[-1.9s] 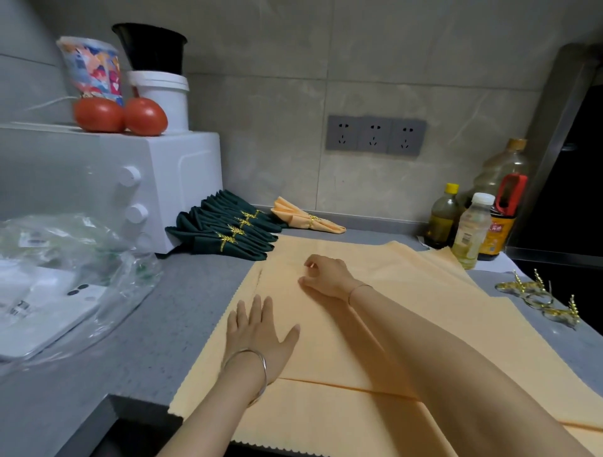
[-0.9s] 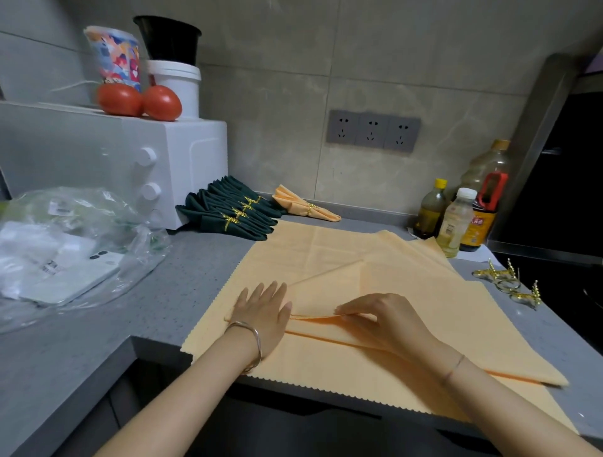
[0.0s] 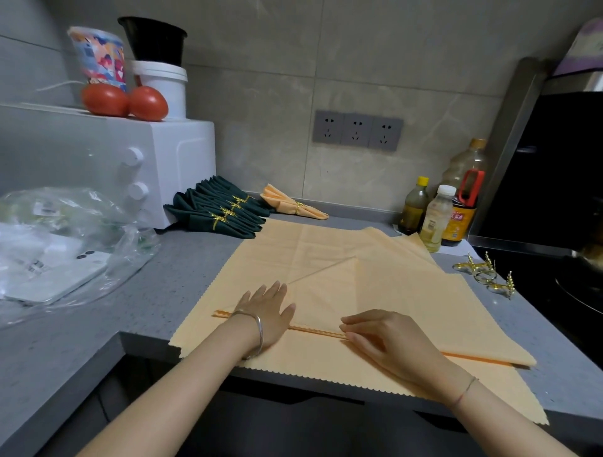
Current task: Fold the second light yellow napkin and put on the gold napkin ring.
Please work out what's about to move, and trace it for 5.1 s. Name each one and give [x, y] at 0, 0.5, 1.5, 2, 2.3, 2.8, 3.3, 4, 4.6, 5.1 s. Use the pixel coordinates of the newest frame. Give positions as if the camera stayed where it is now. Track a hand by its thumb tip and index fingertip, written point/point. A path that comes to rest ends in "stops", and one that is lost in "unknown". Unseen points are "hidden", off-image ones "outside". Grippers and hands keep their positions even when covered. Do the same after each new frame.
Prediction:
light yellow cloth napkin: [363, 300] [364, 291] [364, 291] [364, 291] [372, 294] [382, 298] [376, 304] [367, 309] stops
left hand: [291, 302]/[284, 280] [289, 290]/[287, 271] [294, 291]/[294, 271] [346, 289]/[328, 267] [346, 291]/[328, 268] [347, 291]/[348, 271] [360, 295]/[354, 276] [368, 303]/[364, 282] stops
right hand: [347, 332]/[338, 331] [327, 284]/[319, 281] [350, 262]/[350, 254] [370, 270]/[386, 263] [408, 267]/[422, 270] [427, 284]/[423, 283] [390, 334]/[383, 335] [384, 279]/[375, 266] [395, 302]/[394, 285] [470, 347]/[480, 324]

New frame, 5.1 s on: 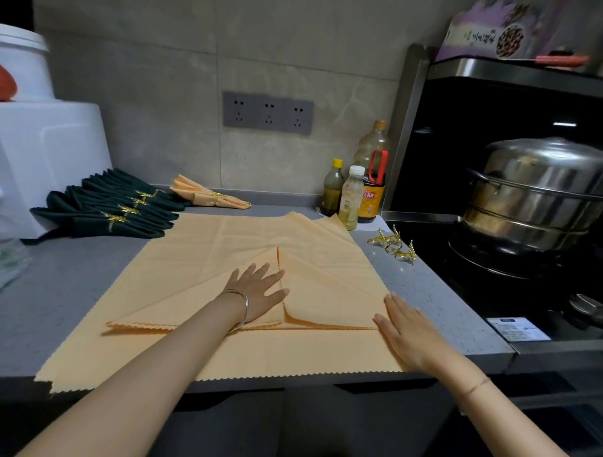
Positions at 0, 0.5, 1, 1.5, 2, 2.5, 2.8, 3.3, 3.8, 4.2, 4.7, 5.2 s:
light yellow cloth napkin: [285, 297] [285, 297] [285, 297] [276, 292] [263, 289] [261, 292] [257, 288] [257, 288] [257, 288] [257, 288] [255, 289] [270, 315]
left hand: [286, 289]/[283, 268] [279, 334]/[288, 310] [279, 352]/[293, 318] [278, 354]/[290, 318] [282, 349]/[291, 318] [282, 340]/[292, 310] [288, 346]/[292, 311] [293, 348]/[296, 310] [294, 353]/[296, 311] [275, 355]/[268, 308] [260, 327]/[267, 308] [202, 320]/[228, 319]
right hand: [377, 314]/[386, 291] [308, 334]/[293, 314] [324, 331]/[311, 310] [387, 270]/[384, 268] [289, 241]/[289, 246] [283, 254]/[288, 255] [292, 236]/[291, 234] [304, 330]/[286, 307] [327, 290]/[321, 271] [288, 325]/[278, 303] [284, 329]/[279, 334] [326, 324]/[325, 326]

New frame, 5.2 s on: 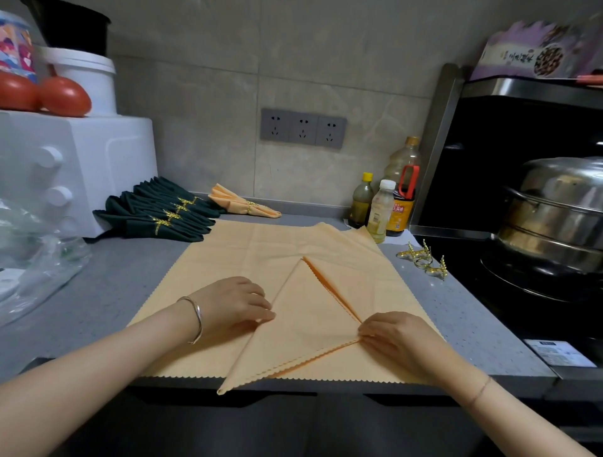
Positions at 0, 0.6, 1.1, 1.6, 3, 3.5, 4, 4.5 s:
light yellow cloth napkin: [306, 320] [309, 291] [322, 290] [326, 310] [326, 302] [328, 300] [323, 294] [321, 295]
left hand: [242, 321]/[265, 321] [277, 292]/[277, 300] [280, 279]/[275, 284] [296, 271]/[294, 260] [317, 307]/[316, 282] [314, 305]/[322, 284] [325, 301]/[327, 287] [316, 306]/[323, 289]
right hand: [361, 333]/[359, 335] [353, 325]/[363, 333] [356, 273]/[358, 265] [354, 282]/[359, 275] [339, 281]/[337, 267] [351, 321]/[340, 304] [357, 295]/[361, 301] [347, 294]/[355, 296]

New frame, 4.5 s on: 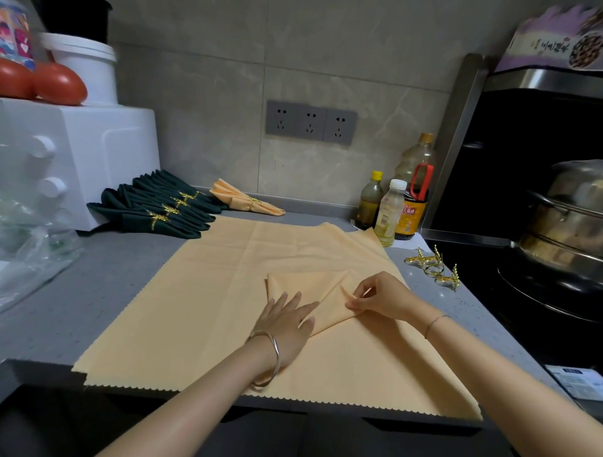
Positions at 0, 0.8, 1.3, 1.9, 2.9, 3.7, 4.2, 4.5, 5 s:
light yellow cloth napkin: [318, 302] [340, 328] [347, 337] [350, 339] [338, 330] [345, 320] [340, 320] [337, 315] [348, 285]
left hand: [311, 315]/[320, 297] [305, 300]/[288, 260] [342, 307]/[345, 293] [333, 313]/[343, 294] [316, 369]/[325, 330] [320, 308]/[350, 283] [327, 313]/[340, 297] [325, 310]/[341, 298] [328, 279]/[326, 230]
right hand: [346, 303]/[355, 306] [346, 293]/[353, 282] [350, 292]/[353, 287] [391, 345]/[372, 325] [378, 372]/[383, 357] [370, 332]/[362, 312] [362, 345]/[353, 319] [360, 326]/[341, 300] [362, 299]/[379, 308]

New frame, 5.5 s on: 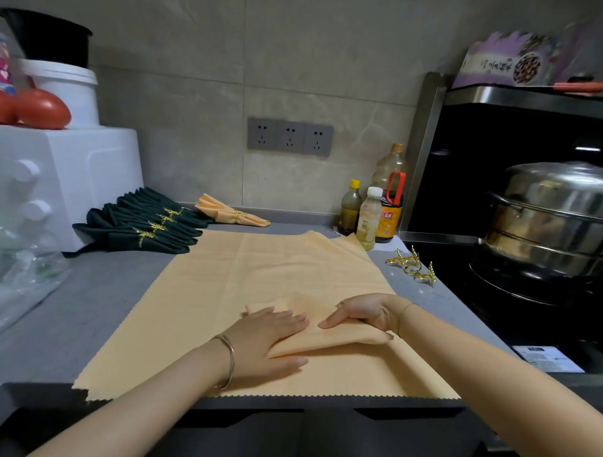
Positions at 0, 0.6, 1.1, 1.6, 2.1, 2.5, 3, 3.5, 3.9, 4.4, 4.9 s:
light yellow cloth napkin: [316, 328] [316, 330] [315, 326] [316, 312] [320, 315] [332, 311] [358, 290] [356, 279] [337, 284] [307, 295] [283, 302]
gold napkin ring: [425, 276] [425, 276] [425, 276] [425, 276] [425, 276] [425, 276] [430, 274] [426, 273] [404, 282] [330, 292] [316, 304]
left hand: [309, 358]/[315, 314] [313, 355]/[314, 321] [308, 346]/[319, 327] [307, 295]/[278, 296] [311, 292]/[314, 281] [341, 328]/[342, 299] [365, 290]/[362, 285] [365, 279]/[361, 274] [346, 281]/[340, 276] [319, 292]/[315, 286] [329, 313]/[326, 288]
right hand: [318, 331]/[315, 336] [345, 343]/[337, 339] [341, 338]/[332, 337] [337, 319]/[346, 323] [333, 319]/[346, 313] [341, 309]/[361, 314] [423, 281]/[435, 276] [411, 273]/[424, 273] [389, 297]/[387, 265] [327, 313]/[327, 276] [325, 308]/[328, 303]

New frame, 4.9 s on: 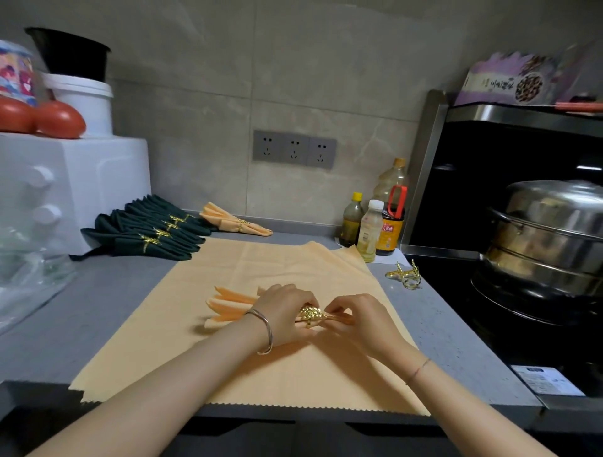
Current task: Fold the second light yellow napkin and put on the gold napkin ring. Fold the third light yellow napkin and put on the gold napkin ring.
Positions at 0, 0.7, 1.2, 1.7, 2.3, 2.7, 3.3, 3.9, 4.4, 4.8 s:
light yellow cloth napkin: [278, 311] [276, 308] [294, 244] [288, 219] [285, 225] stops
gold napkin ring: [311, 315] [301, 310] [315, 248] [303, 221] [297, 227] stops
light yellow cloth napkin: [264, 311] [264, 311] [264, 311] [264, 311] [264, 311] [264, 311] [264, 311] [283, 297] [297, 332] [286, 324]
left hand: [324, 324]/[322, 299] [271, 314]/[276, 275] [246, 252]/[244, 239] [258, 262]/[254, 249] [258, 262]/[254, 250] [269, 292]/[265, 275] [274, 410]/[277, 340] [199, 334]/[195, 347] [210, 338]/[193, 339] [216, 283]/[199, 289]
right hand: [320, 319]/[323, 314] [304, 334]/[307, 303] [307, 262]/[313, 250] [298, 228]/[301, 222] [299, 235]/[303, 227] [297, 299]/[301, 283] [305, 424]/[303, 348] [351, 349]/[360, 365] [390, 364]/[399, 361] [348, 288]/[358, 297]

